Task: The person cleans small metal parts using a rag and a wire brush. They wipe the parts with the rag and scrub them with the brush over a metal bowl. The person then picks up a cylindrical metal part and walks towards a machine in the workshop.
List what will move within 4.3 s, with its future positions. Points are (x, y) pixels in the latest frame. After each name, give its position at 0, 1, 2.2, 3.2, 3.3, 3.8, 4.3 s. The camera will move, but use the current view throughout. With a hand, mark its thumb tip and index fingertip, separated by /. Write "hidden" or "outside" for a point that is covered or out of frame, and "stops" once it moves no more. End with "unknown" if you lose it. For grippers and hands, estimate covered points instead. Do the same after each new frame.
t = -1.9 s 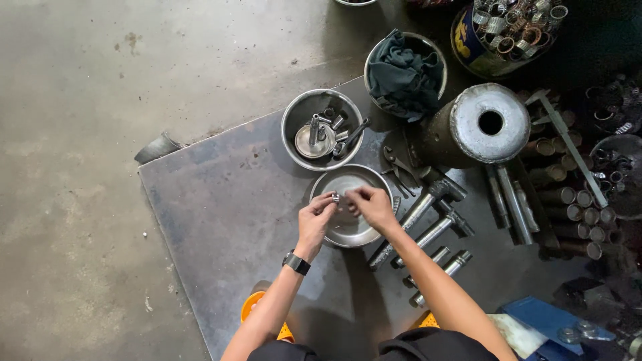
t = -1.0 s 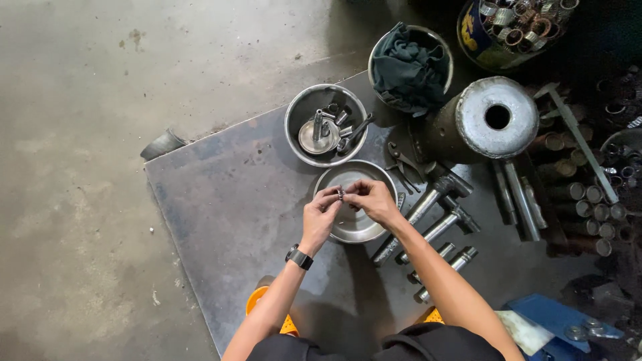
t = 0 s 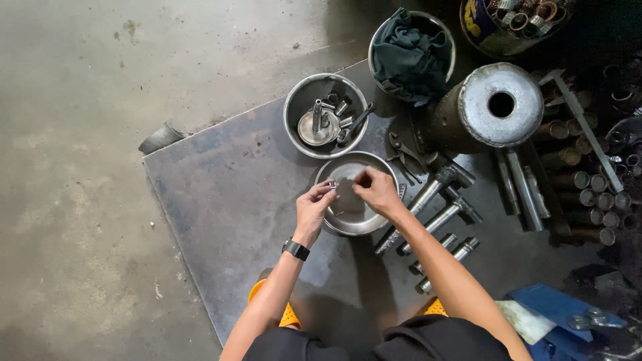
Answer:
right hand: (356, 187)/(358, 184) (357, 202)/(361, 198) (342, 211)/(343, 206) (343, 193)/(345, 190) (343, 192)/(344, 190) (343, 213)/(348, 205) (347, 191)/(345, 188)

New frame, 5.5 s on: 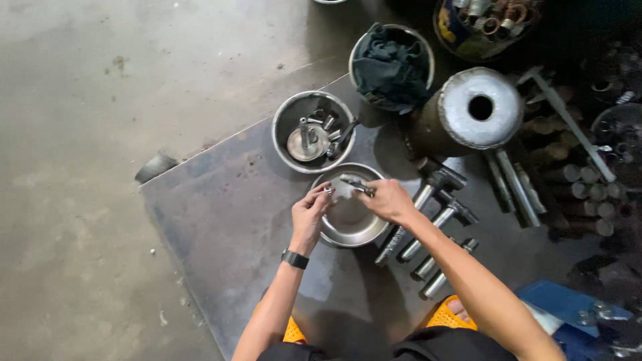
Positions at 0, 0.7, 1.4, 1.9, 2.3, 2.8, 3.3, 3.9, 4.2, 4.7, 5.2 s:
small metal bearing cage: (329, 191) (326, 192) (322, 190) (321, 187) (322, 189) (323, 187) (314, 192) (325, 194) (328, 197) (318, 199) (312, 200)
metal pliers: (361, 188) (348, 197) (344, 197) (344, 196) (344, 198) (359, 187) (399, 167) stops
left hand: (323, 193)/(330, 190) (324, 193)/(330, 190) (321, 191)/(323, 192) (318, 188)/(320, 188) (319, 187)/(322, 188) (320, 187)/(324, 190) (314, 196)/(318, 197) (322, 202)/(327, 193) (327, 205)/(332, 197) (317, 207)/(321, 199) (310, 206)/(314, 201)
right hand: (358, 188)/(364, 197) (350, 204)/(358, 200) (348, 204)/(356, 200) (345, 204)/(356, 199) (347, 204)/(356, 203) (361, 196)/(367, 189) (355, 210)/(356, 204) (338, 194)/(336, 193) (333, 199)/(335, 196) (334, 190)/(337, 187) (336, 194)/(339, 190)

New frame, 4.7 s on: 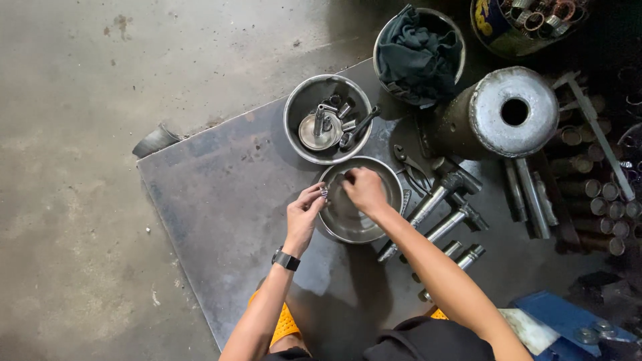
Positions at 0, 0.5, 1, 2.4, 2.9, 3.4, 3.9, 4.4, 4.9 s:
small metal bearing cage: (324, 191) (318, 191) (320, 191) (340, 190) (325, 188) (330, 189) (333, 191) (327, 190) (328, 192)
left hand: (323, 199)/(327, 191) (315, 197)/(319, 192) (318, 197)/(322, 193) (336, 201)/(340, 196) (321, 193)/(326, 188) (330, 197)/(332, 189) (332, 200)/(336, 192) (325, 197)/(329, 189) (327, 199)/(330, 192)
right hand: (340, 182)/(344, 179) (342, 186)/(345, 182) (345, 195)/(344, 187) (343, 194)/(348, 186) (337, 211)/(337, 208) (343, 191)/(342, 189) (341, 193)/(342, 192) (339, 216)/(342, 209) (343, 208)/(347, 205)

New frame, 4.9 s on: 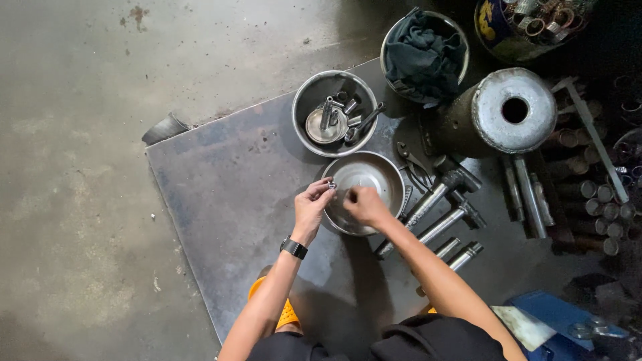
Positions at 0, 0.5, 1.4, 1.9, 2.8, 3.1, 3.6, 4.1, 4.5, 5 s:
small metal bearing cage: (332, 185) (339, 187) (340, 185) (350, 183) (343, 181) (342, 184) (338, 180) (337, 178) (335, 177) (332, 175)
metal pliers: (413, 160) (413, 160) (413, 160) (413, 160) (368, 189) (364, 189) (360, 189) (359, 188) (358, 187) (418, 157)
left hand: (331, 191)/(333, 185) (339, 195)/(342, 187) (340, 196)/(342, 187) (350, 195)/(353, 187) (338, 182)/(345, 181) (338, 183)/(343, 180) (335, 180)/(338, 181) (336, 177)/(338, 179) (337, 175)/(337, 180) (330, 180)/(333, 178)
right hand: (346, 202)/(350, 199) (346, 188)/(344, 185) (355, 185)/(355, 182) (373, 174)/(377, 172) (370, 197)/(377, 193) (364, 196)/(373, 188) (361, 197)/(367, 191) (360, 197)/(369, 189) (361, 195)/(368, 188) (411, 167)/(419, 157)

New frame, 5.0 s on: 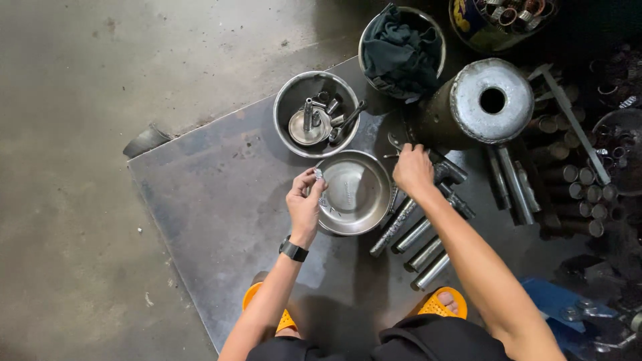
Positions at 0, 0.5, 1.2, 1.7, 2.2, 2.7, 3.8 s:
small metal bearing cage: (318, 174) (319, 179) (332, 183) (321, 181) (326, 183) (333, 185) (331, 186)
left hand: (316, 180)/(320, 178) (318, 185)/(320, 181) (330, 192)/(335, 184) (319, 188)/(323, 180) (325, 191)/(329, 183) (331, 195)/(335, 188) (331, 196)/(334, 187)
right hand: (398, 161)/(404, 151) (339, 217)/(343, 212) (338, 185)/(338, 182) (334, 213)/(339, 205) (345, 184)/(344, 181) (339, 187)/(340, 185) (336, 191)/(337, 187)

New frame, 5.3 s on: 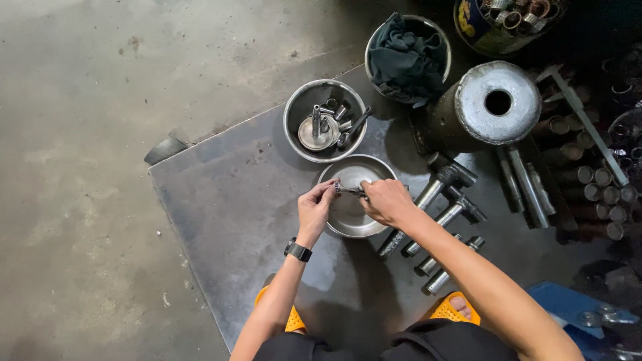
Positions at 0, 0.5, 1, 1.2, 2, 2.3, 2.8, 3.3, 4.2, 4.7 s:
small metal bearing cage: (337, 188) (335, 184) (330, 183) (327, 174) (315, 147) stops
metal pliers: (359, 192) (356, 192) (353, 192) (381, 177) (426, 160) stops
shallow steel pan: (357, 197) (357, 197) (357, 197) (357, 197) (357, 197) (360, 201) (369, 157) (459, 177) (566, 230) (604, 207)
left hand: (332, 187)/(338, 184) (333, 187)/(336, 187) (330, 185)/(332, 183) (328, 181)/(331, 178) (313, 157)/(308, 152) (322, 201)/(317, 208) (321, 181)/(318, 184) (369, 185)/(384, 161) (479, 221)/(499, 193) (499, 198)/(517, 173)
right hand: (362, 199)/(371, 192) (359, 200)/(368, 195) (356, 199)/(367, 195) (379, 180)/(384, 169) (385, 171)/(388, 162) (392, 172)/(392, 168) (383, 179)/(363, 184) (418, 174)/(405, 169) (630, 221)/(624, 214) outside

